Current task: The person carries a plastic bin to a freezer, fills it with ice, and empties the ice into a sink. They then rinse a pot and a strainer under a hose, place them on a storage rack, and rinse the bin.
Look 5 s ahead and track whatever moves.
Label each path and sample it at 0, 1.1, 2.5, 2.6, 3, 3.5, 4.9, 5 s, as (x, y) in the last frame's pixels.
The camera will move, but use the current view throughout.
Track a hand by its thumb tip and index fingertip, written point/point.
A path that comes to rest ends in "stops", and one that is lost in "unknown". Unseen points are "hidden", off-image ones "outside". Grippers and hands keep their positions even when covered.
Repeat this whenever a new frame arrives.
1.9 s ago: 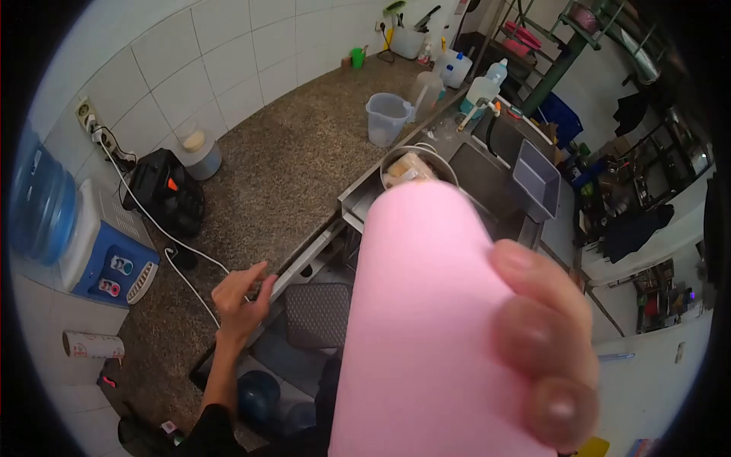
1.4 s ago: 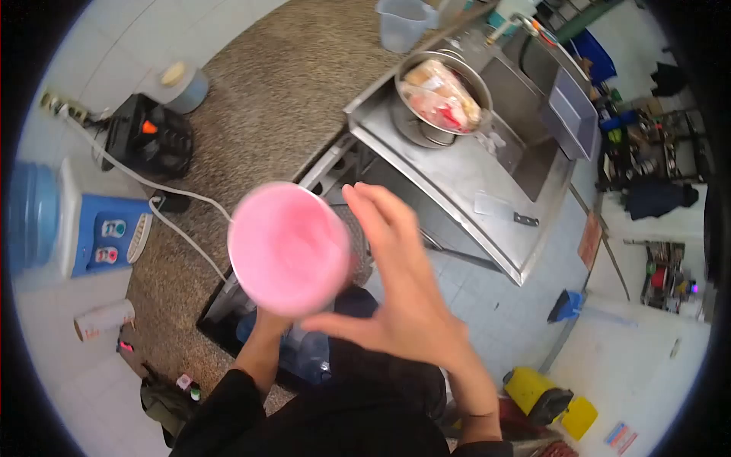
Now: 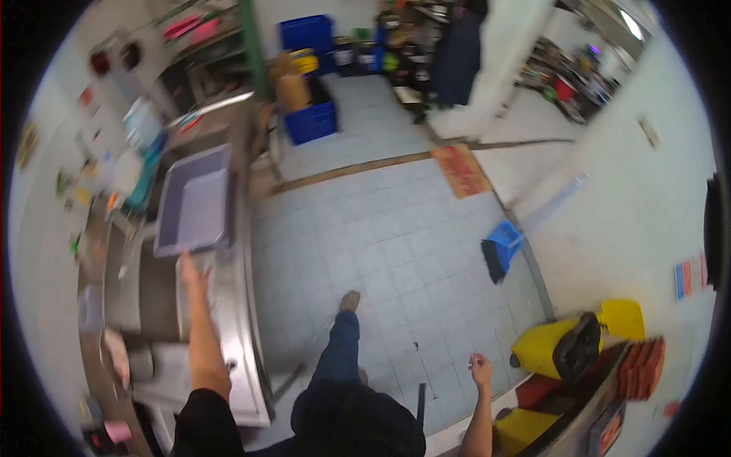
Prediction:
gray plastic bin: (194, 201) (499, 86) (587, 107) (588, 110) (595, 115) (611, 132) (634, 160) (634, 160)
left hand: (187, 245)/(189, 250) (472, 93)/(468, 90) (534, 106)/(530, 108) (537, 105)/(533, 107) (548, 93)/(546, 95) (568, 101)/(566, 101) (595, 115)/(593, 115) (594, 115)/(592, 116)
right hand: (473, 359)/(472, 357) (518, 141)/(513, 146) (585, 118)/(584, 120) (585, 119)/(584, 121) (591, 120)/(590, 122) (607, 134)/(607, 137) (614, 144)/(616, 148) (608, 134)/(608, 138)

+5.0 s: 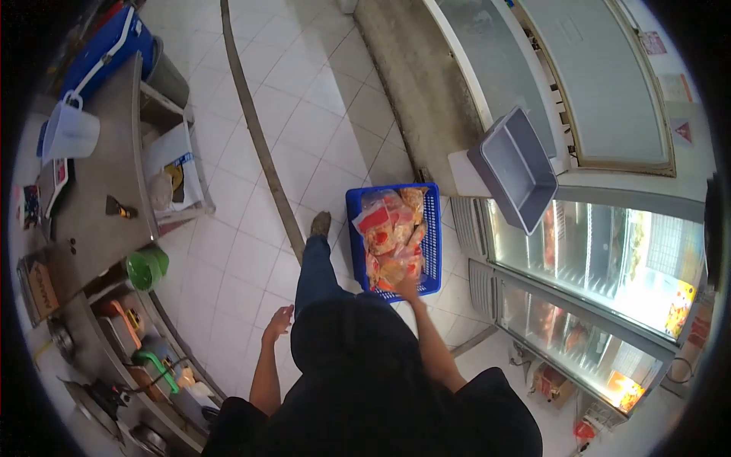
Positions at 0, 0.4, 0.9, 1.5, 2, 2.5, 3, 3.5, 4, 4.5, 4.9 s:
square black grill pan: (214, 415) (214, 415) (214, 415) (214, 415) (214, 415) (215, 414) (227, 420) (252, 435) outside outside outside
metal tongs: hidden hidden hidden hidden hidden (232, 421) (239, 425) (255, 433) outside outside outside
left hand: (289, 306)/(290, 310) (314, 362)/(313, 357) (361, 411)/(358, 406) (351, 446)/(354, 442) (295, 448)/(297, 446) (236, 419)/(237, 420) (244, 424)/(246, 421) (269, 435)/(274, 430) outside/(296, 455) outside outside
right hand: (395, 278)/(399, 265) (420, 283)/(415, 282) (377, 352)/(382, 351) (278, 417)/(280, 413) (251, 432)/(245, 425) (237, 425)/(233, 416) (247, 428)/(246, 426) (264, 433)/(258, 428) outside outside outside

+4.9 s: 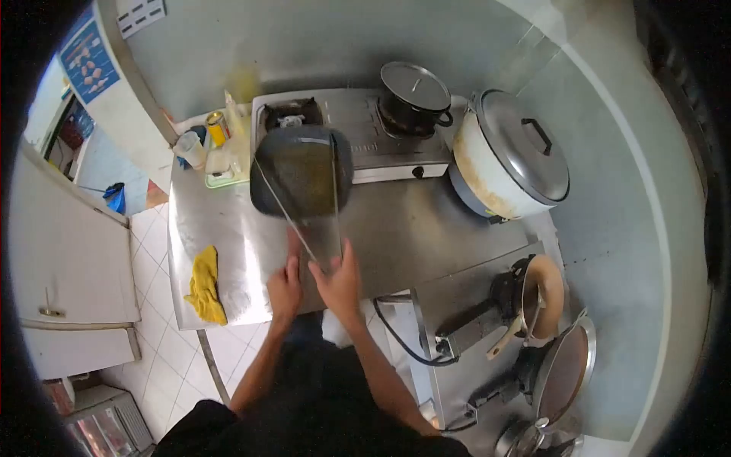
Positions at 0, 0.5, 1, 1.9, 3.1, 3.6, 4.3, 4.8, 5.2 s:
square black grill pan: (302, 173) (285, 118) stops
metal tongs: (311, 206) (296, 151) (301, 140) stops
black stove knob: (298, 185) (298, 185) (298, 185) (279, 193) (297, 188) stops
cooking oil pouch: (234, 117) (234, 117) (234, 117) (234, 117) (229, 97) (227, 102) (222, 101) (226, 105) (226, 106)
left hand: (294, 256)/(297, 274) (291, 169)/(297, 188) (291, 161)/(298, 180) (283, 184)/(277, 191) (287, 186)/(293, 191) (287, 185)/(292, 190) (274, 213)/(273, 219) (259, 261)/(260, 266) (278, 184)/(288, 187)
right hand: (314, 261)/(349, 237) (304, 182)/(329, 161) (408, 155)/(409, 153) (392, 177)/(391, 175) (220, 87)/(226, 83) (214, 92)/(217, 83) (212, 88)/(218, 86) (219, 90)/(219, 77) (310, 107)/(323, 99)

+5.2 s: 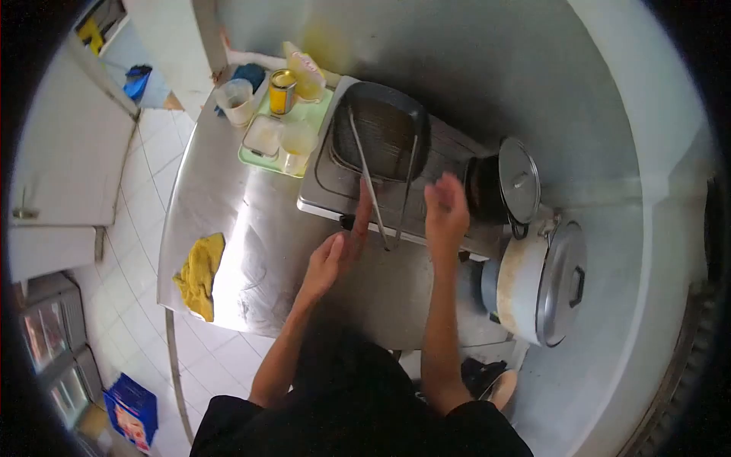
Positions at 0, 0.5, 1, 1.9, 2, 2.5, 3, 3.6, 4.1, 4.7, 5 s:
round steel pot lid: (519, 179) (519, 179) (571, 147) (516, 188) (524, 194) (525, 194) (515, 194) (431, 326) (190, 407) (59, 294) (37, 197)
black two-handled pot: (488, 190) (488, 190) (488, 190) (488, 190) (488, 190) (488, 190) (486, 218) (431, 333) (247, 405) (99, 298) (66, 223)
left hand: (337, 239)/(345, 238) (320, 262)/(314, 252) (320, 319)/(313, 312) (355, 321)/(352, 316) (377, 312)/(376, 308) (533, 155)/(519, 144) (535, 161)/(520, 146) (406, 301)/(397, 291) (143, 410)/(151, 406) (43, 305)/(52, 302) unknown
right hand: (429, 185)/(445, 174) (546, 199)/(545, 200) (579, 156)/(573, 161) (529, 183)/(521, 187) (541, 195)/(532, 198) (531, 241)/(520, 236) (531, 231)/(526, 229) (499, 325)/(486, 322) (256, 388)/(265, 406) (74, 262)/(79, 272) (57, 180)/(57, 191)

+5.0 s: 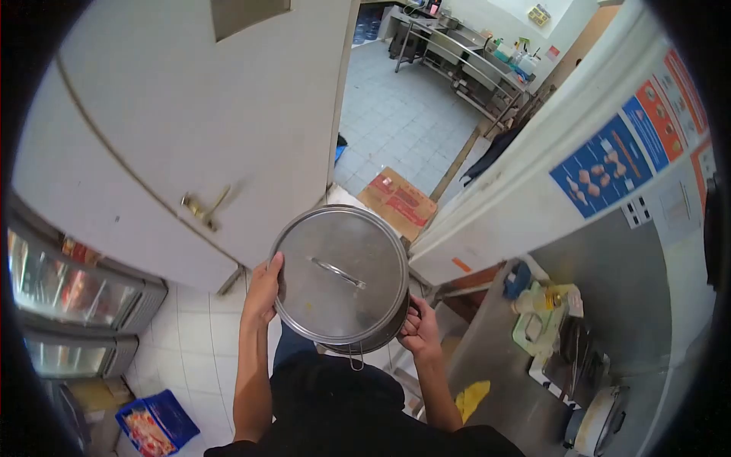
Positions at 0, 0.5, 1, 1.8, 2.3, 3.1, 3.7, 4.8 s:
round steel pot lid: (339, 274) (402, 119) (453, 72) (496, 59) (501, 52) (502, 58) (505, 57) (488, 60)
black two-handled pot: (363, 326) (408, 168) (454, 104) (497, 73) (505, 60) (514, 61) (515, 57) (482, 73)
wire mesh strainer: hidden hidden hidden (492, 60) (507, 51) hidden hidden (483, 62)
left hand: (279, 251)/(292, 258) (379, 92)/(384, 103) (436, 56)/(437, 66) (487, 49)/(489, 54) (492, 44)/(493, 49) (493, 54)/(495, 57) (498, 56)/(500, 57) (481, 56)/(481, 59)
right hand: (414, 294)/(419, 310) (451, 152)/(450, 158) (485, 92)/(484, 95) (512, 65)/(510, 65) (517, 54)/(515, 54) (514, 52)/(511, 54) (512, 48)/(511, 51) (491, 65)/(487, 67)

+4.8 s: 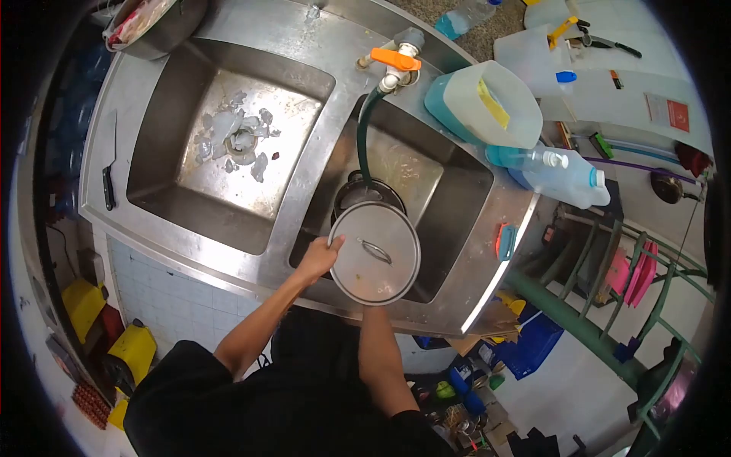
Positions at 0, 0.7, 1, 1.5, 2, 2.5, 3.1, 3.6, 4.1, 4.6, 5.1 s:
round steel pot lid: (375, 252) (403, 280) (430, 281) (385, 288) (366, 284) (392, 256) (409, 231) (415, 253) (418, 245) (401, 265) (450, 435)
black two-handled pot: (368, 206) (372, 223) (372, 223) (372, 223) (372, 223) (372, 223) (372, 223) (372, 223) (372, 223) (372, 223) hidden
wire mesh strainer: (363, 197) (376, 221) (376, 221) (376, 221) (376, 221) (376, 221) (376, 221) (376, 221) hidden hidden hidden
orange faucet handle: (395, 59) (395, 59) (410, 54) (418, 62) (405, 66) (405, 66) (405, 66) (405, 66) (405, 66) (405, 66) hidden
left hand: (343, 234)/(342, 246) (366, 251)/(355, 244) (412, 60)/(402, 27) (429, 70)/(392, 68) (401, 140)/(370, 123) (400, 180)/(388, 176) (393, 202)/(386, 200) (384, 238)/(393, 245) (394, 234)/(398, 237) (411, 266)/(414, 247) (461, 432)/(460, 425)
right hand: (391, 252)/(376, 248) (430, 295)/(429, 290) (444, 306)/(446, 304) (400, 308)/(396, 298) (388, 301)/(387, 289) (411, 256)/(409, 247) (410, 228)/(407, 222) (428, 286)/(422, 281) (439, 340)/(445, 333) (358, 393)/(361, 389) (423, 440)/(434, 444)

